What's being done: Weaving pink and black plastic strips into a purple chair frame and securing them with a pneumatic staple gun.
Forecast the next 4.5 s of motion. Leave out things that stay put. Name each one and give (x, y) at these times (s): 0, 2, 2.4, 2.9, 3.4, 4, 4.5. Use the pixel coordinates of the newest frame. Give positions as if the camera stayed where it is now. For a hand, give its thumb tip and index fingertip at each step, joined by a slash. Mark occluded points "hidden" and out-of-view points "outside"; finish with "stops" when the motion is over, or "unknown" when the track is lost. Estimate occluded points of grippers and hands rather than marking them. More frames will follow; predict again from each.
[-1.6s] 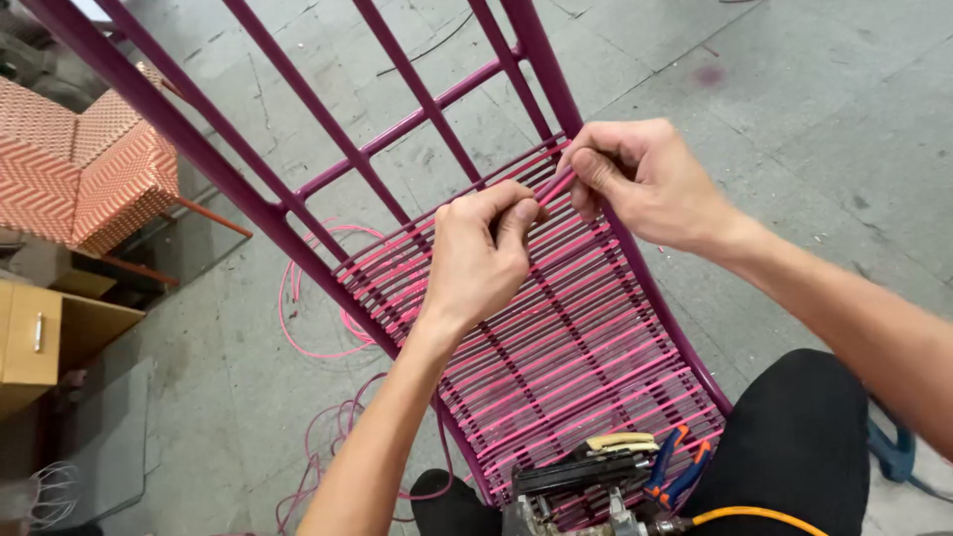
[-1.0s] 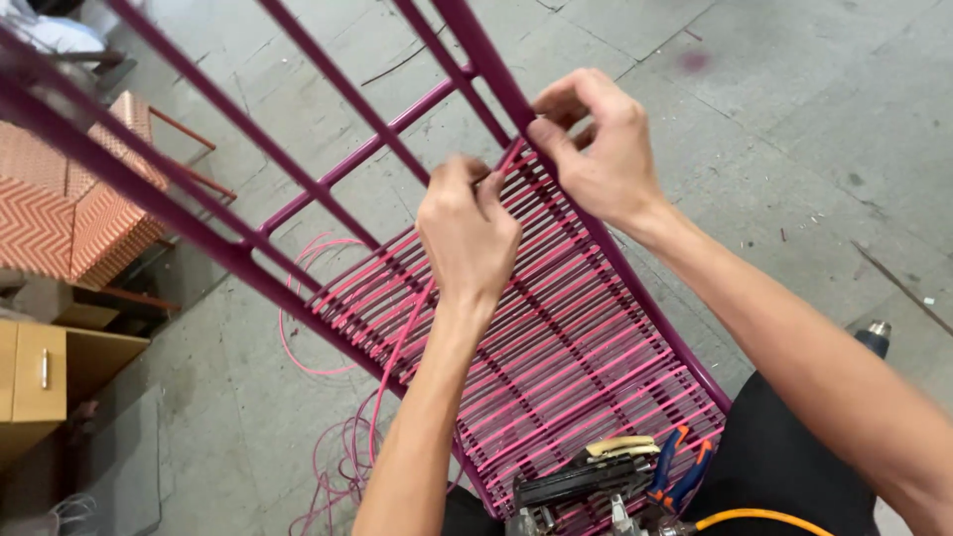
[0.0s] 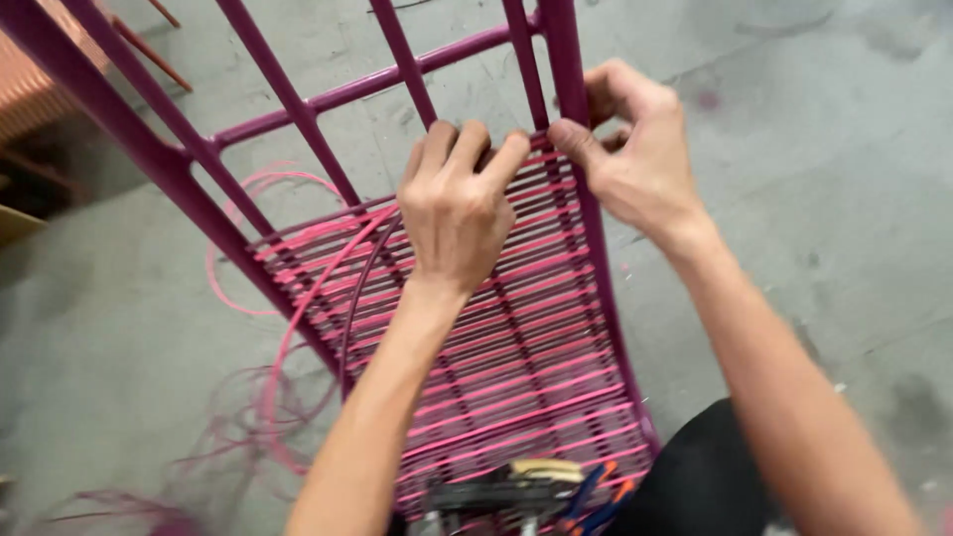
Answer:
grey and yellow pneumatic staple gun: (491, 509) hidden (677, 292) (660, 276) (655, 288) (648, 286) (658, 298)
pair of pink and dark purple plastic strips: (514, 152) (533, 138) (530, 140) (536, 140) (542, 140) stops
left hand: (491, 161)/(517, 144) (529, 133)/(542, 124) (525, 141)/(531, 137) (518, 151)/(526, 143) (520, 158)/(534, 139) (527, 152)/(530, 146) (526, 153)/(528, 148)

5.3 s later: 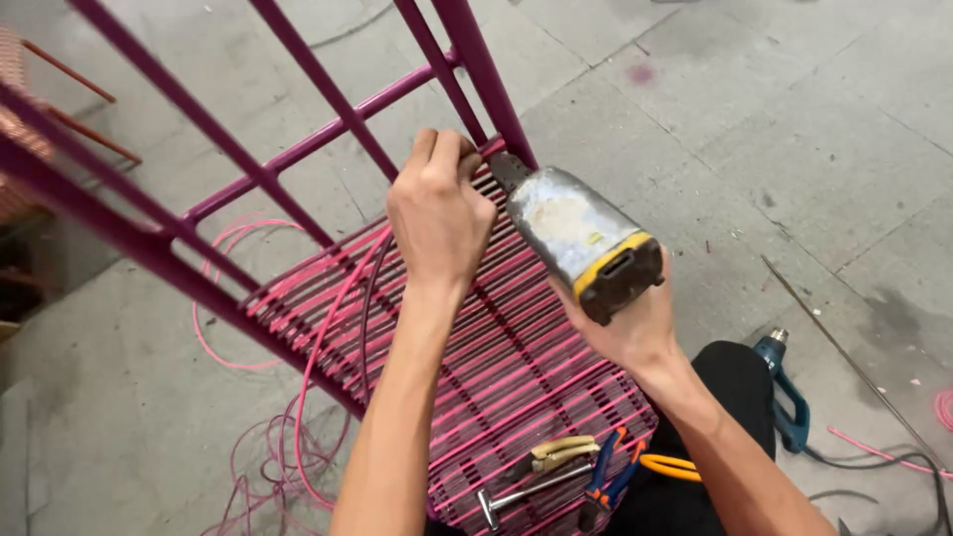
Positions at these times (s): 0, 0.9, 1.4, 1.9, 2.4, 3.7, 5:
grey and yellow pneumatic staple gun: (578, 238) (583, 489) stops
pair of pink and dark purple plastic strips: (474, 158) (457, 179) (430, 188) (450, 179) (434, 184) (423, 187) (422, 196)
left hand: (464, 157)/(462, 156) (471, 160)/(436, 183) (437, 186)/(415, 195) (434, 204)/(448, 170) (422, 191)/(406, 166) (388, 214)/(412, 184) (398, 206)/(404, 202)
right hand: (553, 286)/(562, 256) (599, 516)/(565, 459) (599, 529)/(561, 463) (581, 510)/(551, 457) (463, 176)/(447, 166) (482, 171)/(459, 171) (462, 187)/(439, 180)

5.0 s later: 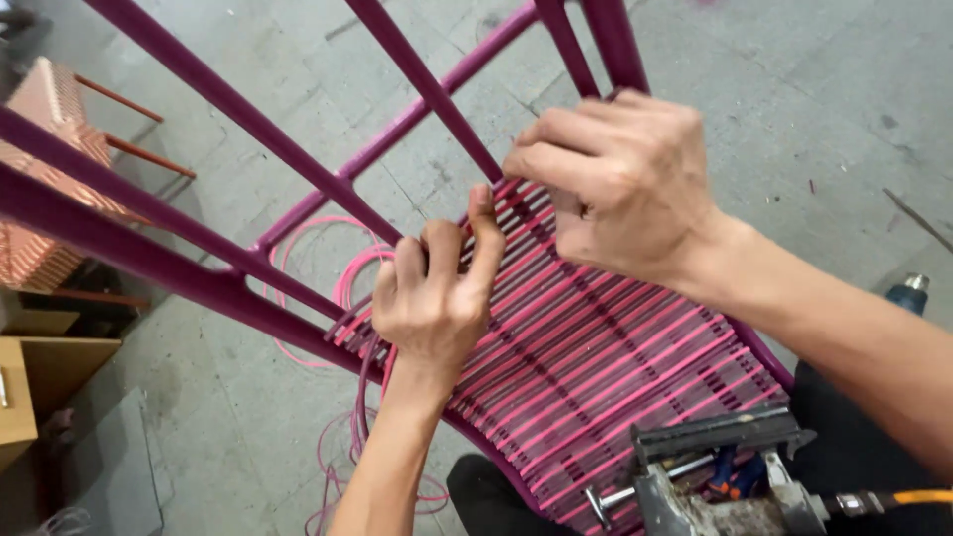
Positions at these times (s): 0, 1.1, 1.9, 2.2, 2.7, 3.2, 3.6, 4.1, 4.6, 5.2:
pair of pink and dark purple plastic strips: (502, 191) (480, 198) (502, 168) (507, 167) (497, 187) (486, 185) (493, 190) (486, 191) (505, 195) (524, 187)
left hand: (470, 206)/(476, 200) (442, 237)/(463, 197) (469, 194)/(485, 167) (469, 197)/(479, 174) (459, 212)/(462, 209) (445, 219)/(456, 180) (463, 234)/(462, 193) (457, 255)/(462, 196) (474, 238)/(491, 195) (485, 204)/(504, 190)
right hand: (555, 172)/(526, 168) (530, 157)/(496, 168) (727, 154)/(686, 162) (600, 147)/(570, 144) (572, 131)/(558, 146) (553, 137)/(510, 138) (537, 147)/(513, 152) (542, 146)/(509, 158) (553, 148)/(530, 168) (575, 154)/(539, 160)

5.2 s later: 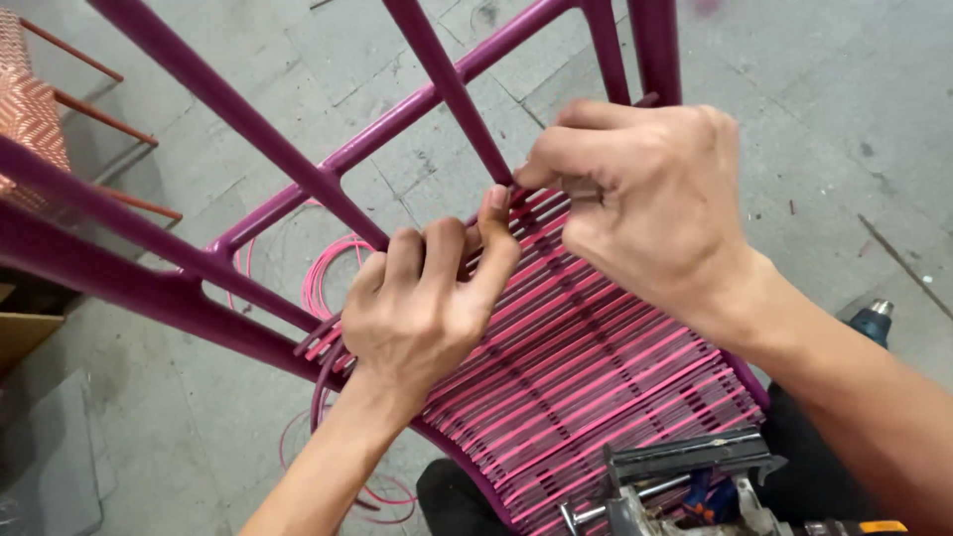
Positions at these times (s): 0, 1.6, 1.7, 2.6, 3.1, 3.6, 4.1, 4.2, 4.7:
grey and yellow pneumatic staple gun: (691, 494) (648, 460) (676, 451) (678, 289) (711, 340) (696, 333) (703, 345) (705, 350) (676, 350)
left hand: (469, 210)/(491, 197) (480, 196)/(493, 197) (470, 203)/(495, 195) (476, 236)/(511, 191) (461, 224)/(496, 196) (477, 217)/(501, 197) (478, 214)/(494, 203) (483, 210)/(490, 206) (477, 202)/(476, 224)
right hand: (570, 165)/(530, 169) (671, 478)/(643, 431) (693, 406)/(631, 420) (621, 349)/(627, 308) (658, 385)/(663, 335) (637, 395)/(639, 342) (648, 406)/(655, 341) (649, 400)/(654, 338) (628, 399)/(651, 337)

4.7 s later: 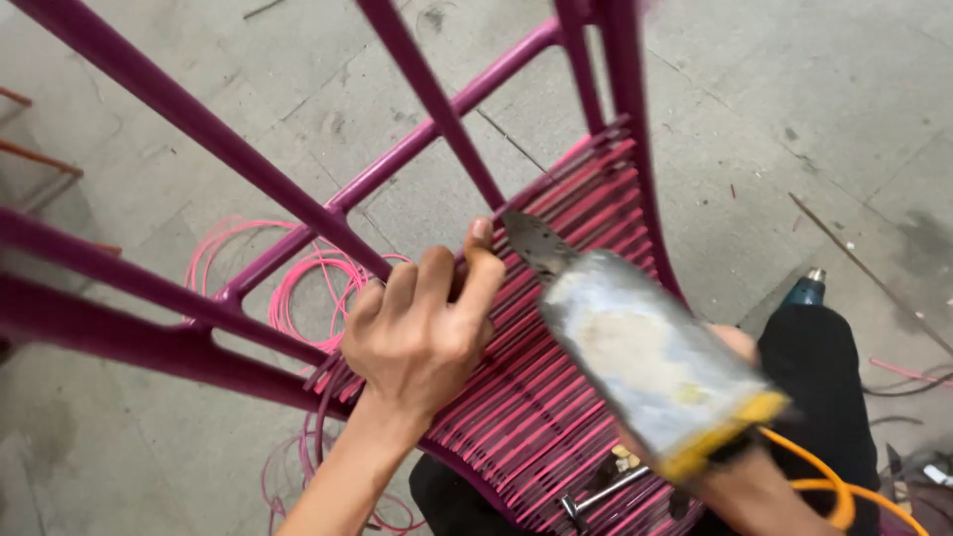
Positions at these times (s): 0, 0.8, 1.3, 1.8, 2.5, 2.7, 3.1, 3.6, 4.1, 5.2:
grey and yellow pneumatic staple gun: (649, 354) (635, 517) (623, 510) (627, 501) (630, 519) stops
pair of pink and dark purple plastic strips: (493, 219) (457, 278) (409, 335) (374, 342) (406, 314) (397, 311) (385, 320) (401, 278) (399, 306) (401, 302)
left hand: (469, 239)/(468, 258) (456, 278)/(442, 293) (392, 355)/(382, 334) (374, 355)/(361, 366) (386, 339)/(376, 323) (364, 351)/(373, 317) (361, 322)/(348, 328) (369, 346)/(390, 301) (368, 329)/(366, 323) (380, 310)/(376, 337)
right hand: (612, 402)/(626, 344) outside/(602, 498) outside/(587, 504) outside/(593, 494) (429, 270)/(431, 264) (433, 251)/(424, 260) (436, 270)/(411, 277) (458, 264)/(423, 266) (442, 277)/(419, 264) (467, 278)/(420, 282)

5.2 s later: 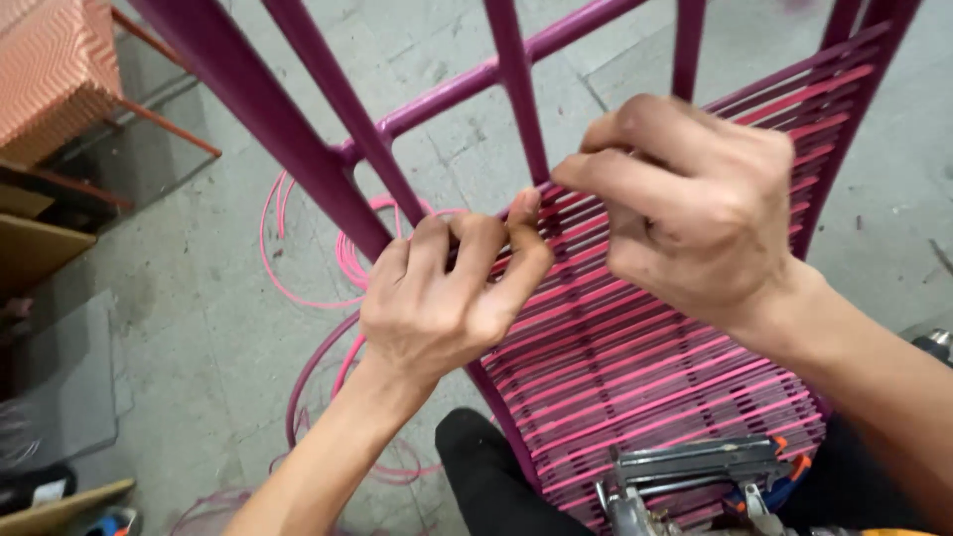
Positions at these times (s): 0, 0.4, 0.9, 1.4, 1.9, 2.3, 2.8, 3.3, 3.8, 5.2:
grey and yellow pneumatic staple gun: (694, 494) (694, 494) (701, 497) (730, 409) (698, 372) (689, 381) (659, 317) outside (670, 530) outside
pair of pink and dark purple plastic strips: (539, 195) (536, 201) (534, 191) (536, 199) (527, 199) (533, 198) (543, 208) (493, 229) (422, 310) (413, 280)
left hand: (513, 202)/(502, 230) (519, 197)/(500, 230) (519, 201)/(510, 211) (516, 201)/(507, 221) (509, 201)/(500, 226) (519, 196)/(499, 234) (503, 220)/(525, 207) (468, 247)/(464, 235) (412, 321)/(401, 333) (374, 325)/(383, 298)
right hand: (617, 181)/(570, 170) (673, 448)/(629, 427) (687, 532)/(643, 477) (689, 454)/(687, 389) (644, 414)/(647, 348) (630, 418)/(645, 350) (609, 387)/(643, 328) outside/(660, 520) outside/(644, 502) (476, 227)/(449, 228)

